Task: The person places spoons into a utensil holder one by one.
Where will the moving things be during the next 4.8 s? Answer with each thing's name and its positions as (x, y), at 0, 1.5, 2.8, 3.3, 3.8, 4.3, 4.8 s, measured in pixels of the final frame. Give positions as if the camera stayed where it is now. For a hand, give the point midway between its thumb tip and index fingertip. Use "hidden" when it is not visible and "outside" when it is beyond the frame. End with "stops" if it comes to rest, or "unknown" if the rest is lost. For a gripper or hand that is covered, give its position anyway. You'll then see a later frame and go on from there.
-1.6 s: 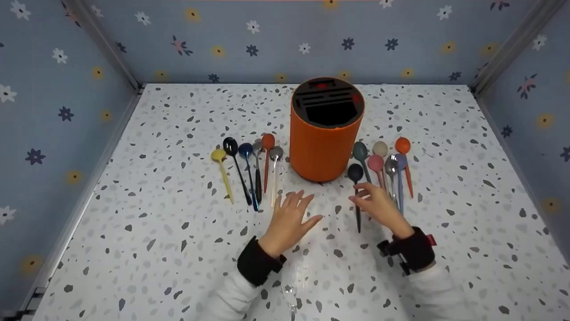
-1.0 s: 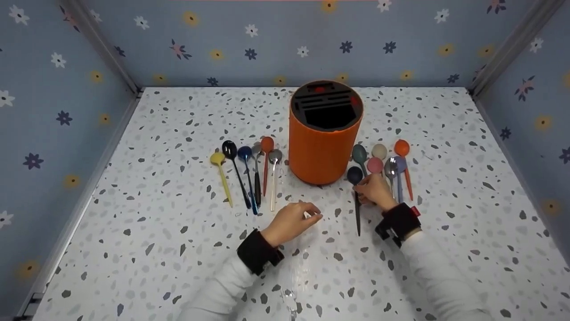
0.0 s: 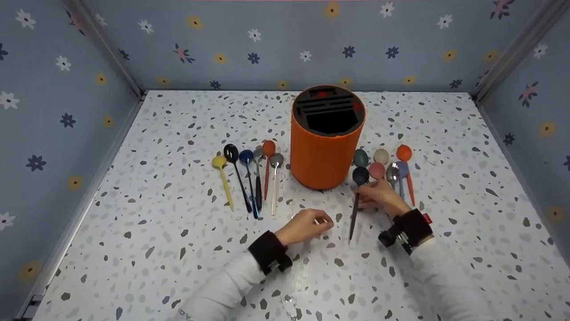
dark navy spoon: (356, 199) (347, 208) (370, 136) (379, 87) (375, 57) (371, 61) (374, 70)
left hand: (326, 221) (339, 219) (356, 152) (363, 104) (358, 76) (352, 77) (352, 86)
right hand: (350, 186) (340, 193) (364, 120) (372, 70) (369, 40) (365, 45) (365, 58)

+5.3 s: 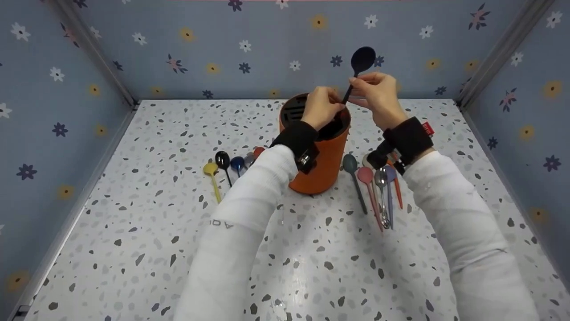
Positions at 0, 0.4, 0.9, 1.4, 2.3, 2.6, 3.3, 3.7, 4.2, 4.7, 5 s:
dark navy spoon: (352, 84) (340, 106) stops
gray-green spoon: (355, 182) (355, 182) (355, 182) (355, 182) (355, 182) (355, 182) (353, 182) (348, 185) (350, 186) (346, 191) (343, 191)
left hand: (336, 100) (332, 105) (327, 116) (334, 139) (330, 191) (327, 199) (326, 205) (327, 209) (329, 210) (333, 208) (335, 208)
right hand: (346, 76) (345, 93) (362, 112) (361, 136) (353, 165) (352, 168) (345, 173) (340, 178) (344, 178) (341, 184) (339, 186)

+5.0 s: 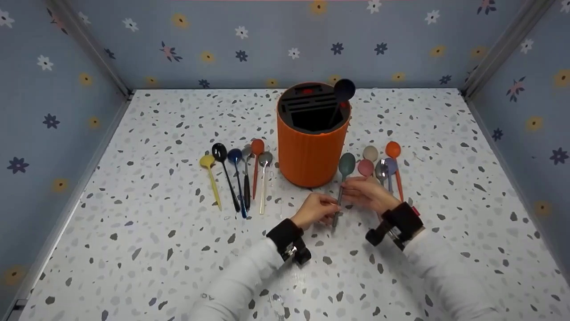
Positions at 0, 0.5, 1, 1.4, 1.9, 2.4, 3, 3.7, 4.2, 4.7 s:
gray-green spoon: (342, 186) (343, 186) (345, 179) (346, 175) (351, 165) (358, 148) (365, 128) (369, 92) (373, 73) (371, 69)
left hand: (334, 202) (335, 204) (337, 198) (338, 194) (342, 186) (345, 173) (350, 153) (351, 120) (350, 101) (347, 94)
right hand: (338, 179) (339, 179) (342, 170) (345, 165) (348, 155) (353, 140) (362, 118) (367, 84) (368, 66) (367, 62)

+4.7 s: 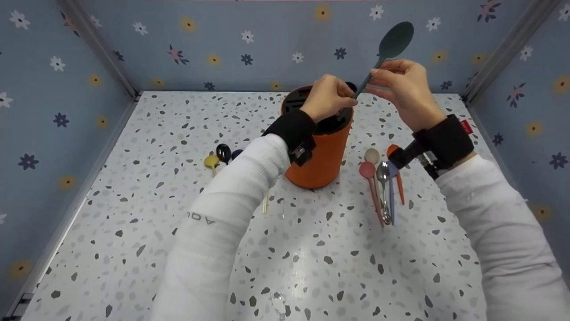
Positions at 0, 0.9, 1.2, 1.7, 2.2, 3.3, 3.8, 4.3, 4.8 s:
gray-green spoon: (373, 72) (368, 77) (366, 83) (340, 104) stops
left hand: (349, 96) (345, 100) (345, 100) (338, 107) (346, 122) (341, 169) (336, 184) (332, 193) (329, 199)
right hand: (369, 66) (363, 72) (361, 78) (360, 101) (366, 117) (367, 157) (368, 168) (367, 171) (362, 178)

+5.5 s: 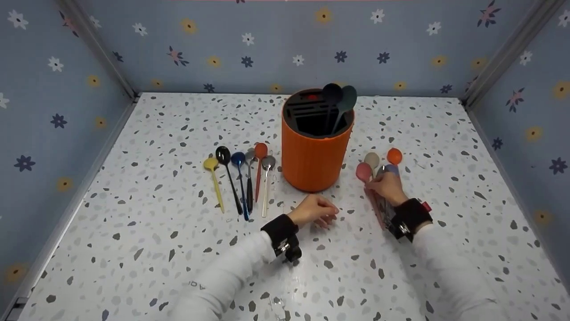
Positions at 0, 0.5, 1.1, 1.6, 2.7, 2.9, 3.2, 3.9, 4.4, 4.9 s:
pink spoon: (370, 192) (361, 194) (348, 200) (344, 199) (350, 186) (351, 181) (353, 173) (357, 155) (364, 140) (369, 121)
left hand: (331, 209) (330, 210) (334, 212) (336, 213) (338, 200) (339, 196) (340, 189) (343, 173) (346, 157) (350, 139)
right hand: (360, 182) (353, 182) (342, 188) (340, 186) (348, 170) (349, 165) (352, 157) (357, 140) (363, 123) (370, 104)

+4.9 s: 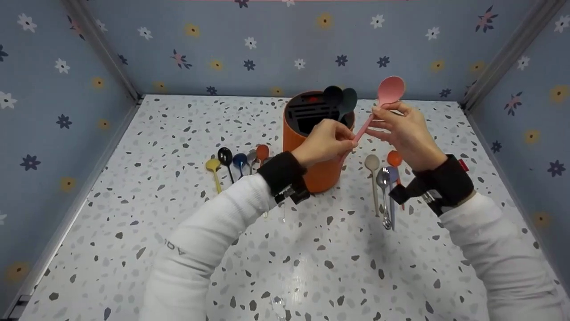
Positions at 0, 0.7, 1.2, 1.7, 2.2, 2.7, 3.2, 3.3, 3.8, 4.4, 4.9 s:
pink spoon: (369, 121) (373, 92) (376, 83) (373, 87) (367, 99) (348, 111) stops
left hand: (350, 140) (352, 113) (352, 103) (349, 103) (346, 104) (344, 119) (345, 140) (344, 143) (339, 160) (333, 176) (330, 183)
right hand: (370, 106) (375, 77) (377, 69) (372, 73) (362, 88) (358, 112) (364, 129) (366, 132) (370, 150) (370, 166) (370, 169)

